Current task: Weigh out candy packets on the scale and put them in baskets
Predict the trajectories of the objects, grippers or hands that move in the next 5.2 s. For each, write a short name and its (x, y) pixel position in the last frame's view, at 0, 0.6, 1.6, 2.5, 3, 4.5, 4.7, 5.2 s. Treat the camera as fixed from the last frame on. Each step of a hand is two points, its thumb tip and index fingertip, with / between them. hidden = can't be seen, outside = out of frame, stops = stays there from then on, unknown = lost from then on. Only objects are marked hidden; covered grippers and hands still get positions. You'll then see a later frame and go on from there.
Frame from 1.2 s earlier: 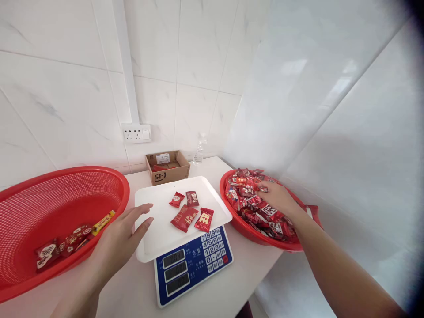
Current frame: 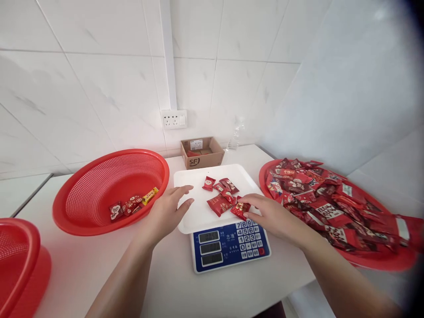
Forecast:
red candy packet with yellow lettering: (241, 209) hidden (231, 195) stops
red packet with white edge: hidden hidden hidden hidden hidden (308, 194) (312, 195) (318, 197)
left hand: (191, 199)/(192, 190) (191, 199)/(193, 190) (185, 192)/(186, 185) (188, 194)/(188, 186) (190, 194)/(189, 187) (193, 198)/(193, 189) stops
right hand: (246, 210)/(236, 203) (207, 209)/(206, 186) (273, 208)/(269, 196) (279, 206)/(278, 202) (320, 203)/(318, 189) (310, 196)/(300, 195) (317, 193)/(311, 193) (310, 197)/(309, 188)

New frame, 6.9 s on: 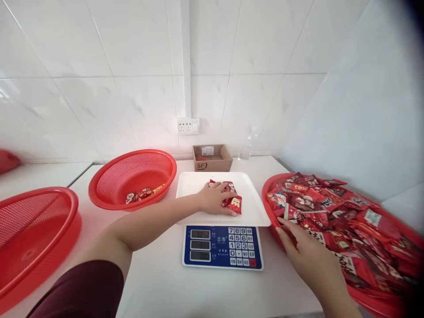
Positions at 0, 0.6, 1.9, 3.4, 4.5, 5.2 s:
red candy packet with yellow lettering: (235, 204) (250, 204) (250, 208) hidden hidden (209, 202)
small red wrapped candy: hidden hidden hidden hidden (183, 198) (193, 212)
left hand: (238, 217)/(238, 195) (228, 192)/(230, 184) (249, 213)/(247, 206) (250, 198)/(241, 189) (202, 185)/(202, 183) (173, 197)/(174, 186)

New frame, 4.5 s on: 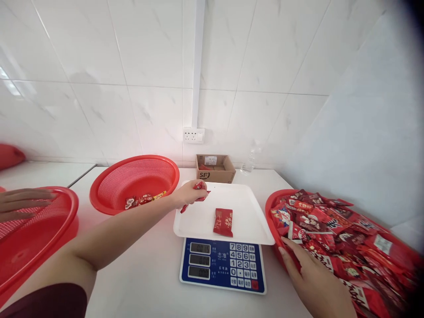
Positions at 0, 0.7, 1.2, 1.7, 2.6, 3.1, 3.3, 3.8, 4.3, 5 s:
red plastic basket with sticker: (32, 238) (32, 238) hidden hidden (120, 192) stops
large red candy packet with gold print: (223, 222) (223, 222) (223, 222) (223, 222) (223, 222) (223, 222) (223, 222) (235, 210) (168, 178) (132, 208)
small red wrapped candy: (184, 208) (194, 224) (194, 224) (194, 224) (194, 224) (194, 224) (194, 224) (194, 224) hidden hidden
left hand: (205, 195)/(205, 194) (175, 206)/(177, 195) unknown

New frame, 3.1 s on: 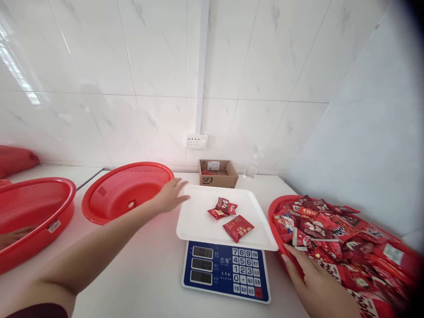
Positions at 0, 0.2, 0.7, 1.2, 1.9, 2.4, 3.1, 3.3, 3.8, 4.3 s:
large red candy packet with gold print: (238, 228) (238, 228) (237, 212) (172, 181) (137, 210) stops
red candy packet with yellow lettering: (217, 213) (217, 213) (217, 213) (217, 213) (220, 223) (178, 209) (140, 196) stops
left hand: (189, 196)/(187, 183) (237, 225)/(233, 201) (239, 214)/(238, 211) (177, 181)/(177, 182) (217, 224)/(226, 222) (165, 193)/(167, 189) (198, 200)/(200, 190) stops
right hand: (286, 258)/(284, 247) (287, 256)/(285, 248) (286, 257)/(284, 248) (287, 259)/(283, 247) (285, 258)/(283, 248) (296, 252)/(284, 243) (313, 273)/(298, 248) (304, 262)/(296, 246) (331, 235)/(325, 228) (320, 230)/(315, 230)

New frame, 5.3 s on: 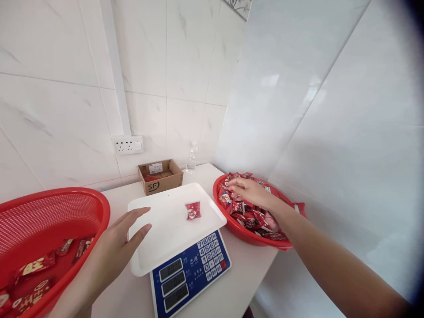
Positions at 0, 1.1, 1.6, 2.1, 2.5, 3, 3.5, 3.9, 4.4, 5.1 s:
orange-red candy packet: hidden hidden (246, 199) (248, 197) (249, 195) (194, 213) stops
red candy packet with white round print: hidden hidden hidden hidden hidden hidden hidden (236, 191) (161, 238) (161, 238)
left hand: (148, 224)/(147, 210) (151, 227)/(153, 213) (151, 228)/(153, 212) (151, 228)/(153, 213) (151, 229)/(154, 214) (148, 229)/(150, 214) (151, 231)/(153, 216) (152, 233)/(155, 216) (151, 239)/(155, 217) (153, 236)/(155, 216)
right hand: (231, 191)/(227, 190) (247, 222)/(244, 218) (251, 198)/(248, 196) unknown

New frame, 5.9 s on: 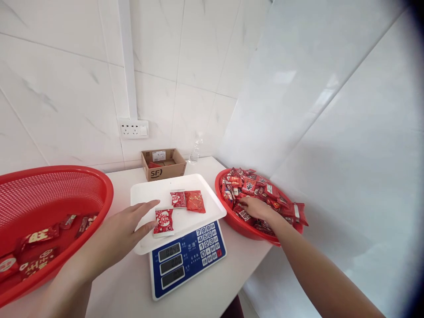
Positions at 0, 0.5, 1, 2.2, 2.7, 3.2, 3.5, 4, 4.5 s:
tiny red candy: hidden (242, 198) (204, 217) (153, 222) (145, 205) (146, 202) (144, 200) (153, 204) (173, 211)
red packet with white dots: hidden hidden hidden (255, 206) (249, 204) (211, 204) (184, 218) stops
left hand: (154, 219)/(158, 200) (154, 220)/(158, 202) (168, 225)/(172, 211) (175, 221)/(171, 231) (158, 200)/(157, 200) (154, 198)/(155, 198) (150, 201)/(151, 196) (161, 208)/(158, 204) (171, 204)/(165, 197)
right hand: (241, 204)/(239, 203) (241, 199)/(241, 202) (207, 216)/(203, 216) (258, 205)/(256, 201) (257, 203)/(251, 203) (216, 202)/(214, 199) (212, 206)/(209, 199) (233, 214)/(232, 209) (234, 217)/(232, 211)

